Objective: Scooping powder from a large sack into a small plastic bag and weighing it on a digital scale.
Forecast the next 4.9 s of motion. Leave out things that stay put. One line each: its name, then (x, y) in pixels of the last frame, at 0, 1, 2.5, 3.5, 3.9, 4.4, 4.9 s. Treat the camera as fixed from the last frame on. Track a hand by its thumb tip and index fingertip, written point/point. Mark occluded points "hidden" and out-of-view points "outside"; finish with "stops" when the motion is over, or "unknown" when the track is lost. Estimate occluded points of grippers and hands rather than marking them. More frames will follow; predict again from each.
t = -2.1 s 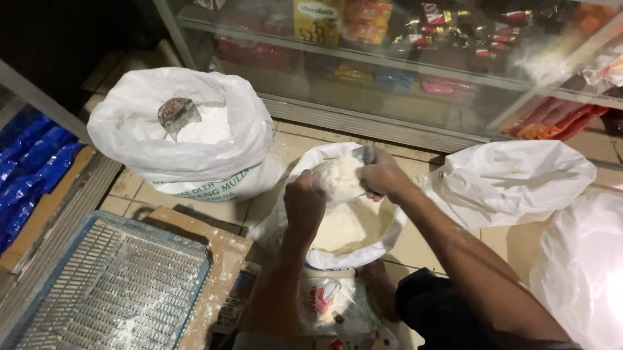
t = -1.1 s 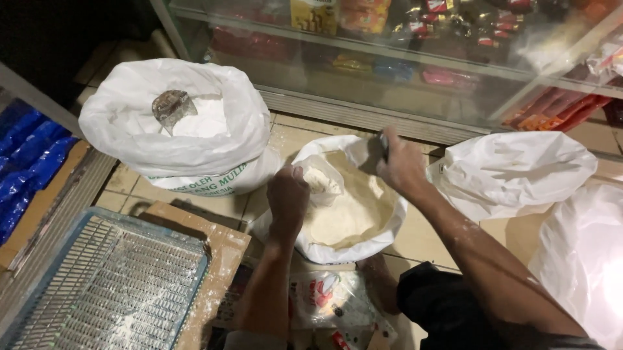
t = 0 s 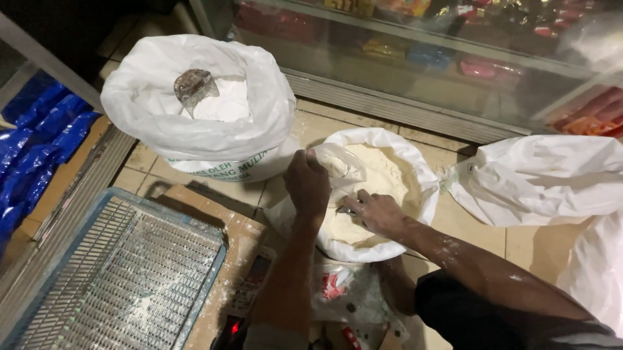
small clear plastic bag of powder: (339, 169) (342, 174) (347, 172) (345, 173) (344, 170) (354, 177) (353, 178)
shiny metal scoop: (347, 208) (375, 207) (409, 173) (353, 156) (352, 157) (400, 191) (394, 206)
left hand: (309, 153)/(314, 161) (314, 152)/(318, 162) (329, 155)/(327, 164) (325, 157)/(327, 172) (322, 157)/(325, 172) (328, 159)/(329, 173) (327, 162)/(327, 175)
right hand: (358, 212)/(347, 201) (382, 216)/(382, 201) (428, 171)/(425, 166) (367, 149)/(363, 129) (360, 158)/(360, 125) (409, 184)/(407, 169) (398, 165)/(399, 155)

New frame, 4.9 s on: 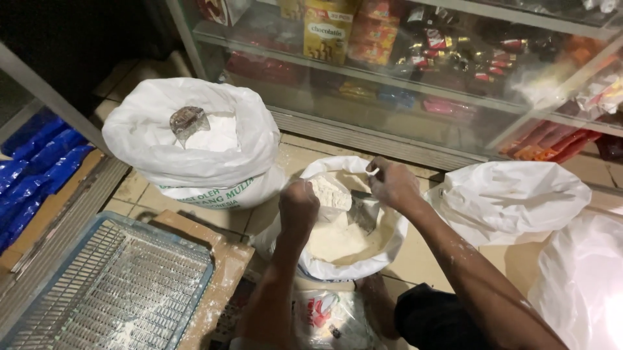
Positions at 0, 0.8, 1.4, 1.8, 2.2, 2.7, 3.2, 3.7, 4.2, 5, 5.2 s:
small clear plastic bag of powder: (331, 194) (330, 196) (326, 199) (325, 201) (331, 201) (347, 197) (343, 179) (351, 187) (351, 179) (369, 192) (366, 182)
left hand: (307, 181)/(307, 193) (308, 191)/(308, 195) (303, 183)/(301, 189) (301, 183)/(299, 191) (308, 181)/(305, 190) (305, 196)/(312, 205) (304, 186)/(329, 183) (316, 198)/(324, 201) (355, 209)/(326, 210) (353, 228)/(358, 217) (370, 230)/(361, 224)
right hand: (369, 181)/(370, 172) (351, 178)/(352, 177) (360, 198)/(352, 197) (352, 207)/(350, 208) (347, 203)/(350, 205) (363, 186)/(366, 194) (361, 187)/(370, 203) (366, 183)/(375, 197) (372, 177)/(377, 192) (379, 172)/(381, 186) (378, 173)/(380, 186)

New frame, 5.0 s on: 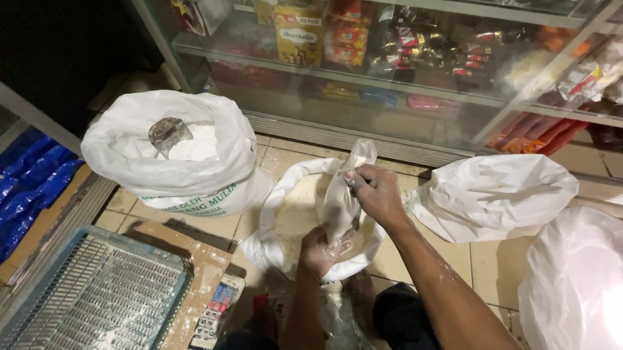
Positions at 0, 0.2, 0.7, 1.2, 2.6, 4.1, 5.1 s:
small clear plastic bag of powder: (344, 194) (340, 186) (331, 187) (339, 203) (317, 208) (101, 340) outside
left hand: (333, 231)/(339, 219) (350, 232)/(342, 227) (305, 189)/(308, 193) (294, 188)/(306, 180) (293, 181)/(290, 180) outside outside
right hand: (347, 175)/(349, 189) (345, 176)/(348, 189) (346, 183)/(349, 198) (344, 192)/(348, 202) (332, 208)/(341, 212) (127, 297)/(124, 294) outside/(109, 324)

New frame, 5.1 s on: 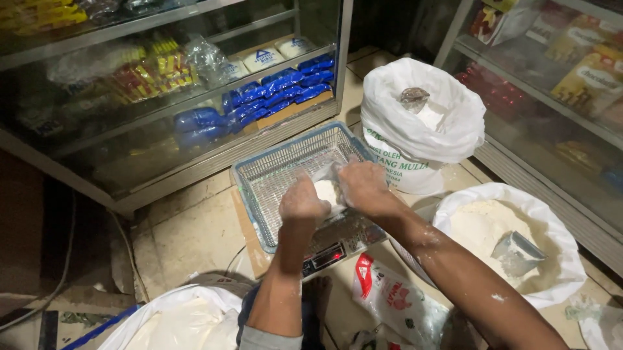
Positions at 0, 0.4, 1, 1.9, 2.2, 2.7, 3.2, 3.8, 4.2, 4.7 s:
small clear plastic bag of powder: (328, 192) (330, 193) (328, 191) (335, 186) stops
shiny metal scoop: (517, 254) (517, 254) (517, 254) (517, 254) (517, 254) (522, 249) (508, 250) (506, 222) (528, 216) (464, 198)
left hand: (328, 200)/(304, 181) (312, 180)/(309, 186) (315, 181)/(308, 185) (322, 155)/(310, 147) (358, 153)/(354, 149) (469, 244)/(467, 228) (480, 258)/(474, 245) (453, 255)/(447, 246) (465, 248)/(447, 239) (426, 200)/(429, 212)
right hand: (341, 190)/(349, 180) (347, 175)/(348, 175) (346, 178)/(348, 177) (345, 166)/(343, 159) (376, 170)/(377, 166) (527, 231)/(532, 234) (523, 247)/(525, 249) (529, 227)/(523, 219) (546, 224)/(555, 232) (478, 198)/(488, 182)

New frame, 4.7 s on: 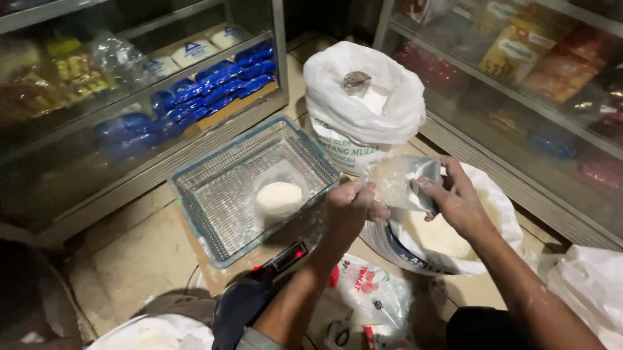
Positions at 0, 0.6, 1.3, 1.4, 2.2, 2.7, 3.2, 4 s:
shiny metal scoop: (406, 183) (287, 166) (285, 169) stops
left hand: (370, 191)/(374, 202) (235, 182)/(239, 178) (250, 188)/(249, 189) (253, 188)/(253, 189) (256, 186)/(253, 183) (246, 175)/(247, 168) (244, 177)/(246, 170) (253, 178)/(255, 170)
right hand: (419, 180)/(427, 163) (322, 155)/(321, 124) (313, 167)/(309, 138) (311, 168)/(308, 140) (305, 171)/(306, 147) (316, 160)/(319, 140) stops

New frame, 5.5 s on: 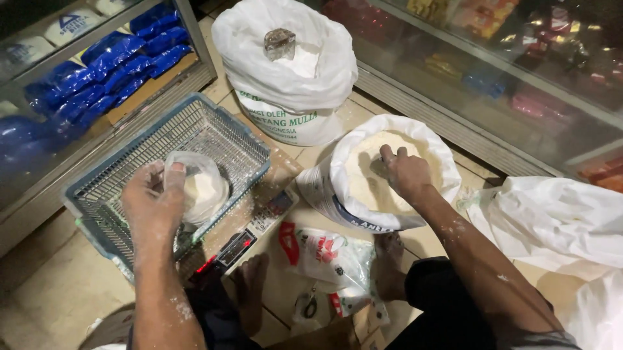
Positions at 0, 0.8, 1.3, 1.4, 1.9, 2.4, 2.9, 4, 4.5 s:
small clear plastic bag of powder: (198, 187) (204, 186) (209, 187) (210, 188) (211, 189) (197, 192) (200, 186) (194, 193) (203, 190)
shiny metal scoop: (381, 165) (239, 144) (209, 162) (211, 163) (210, 167) (217, 155) (228, 149) (386, 162) (326, 142)
left hand: (178, 169)/(165, 169) (167, 184)/(171, 183) (177, 183)/(181, 197) (178, 185)/(182, 198) (175, 173)/(175, 182) (149, 176)/(155, 179) (151, 172)/(154, 175) (158, 176)/(167, 177) (163, 178)/(165, 180)
right hand: (393, 173)/(389, 155) (263, 136)/(260, 101) (224, 165)/(215, 127) (223, 168)/(218, 129) (222, 162)/(222, 133) (236, 150)/(238, 129) (252, 146)/(254, 125) (399, 170)/(393, 149) (344, 144)/(346, 117)

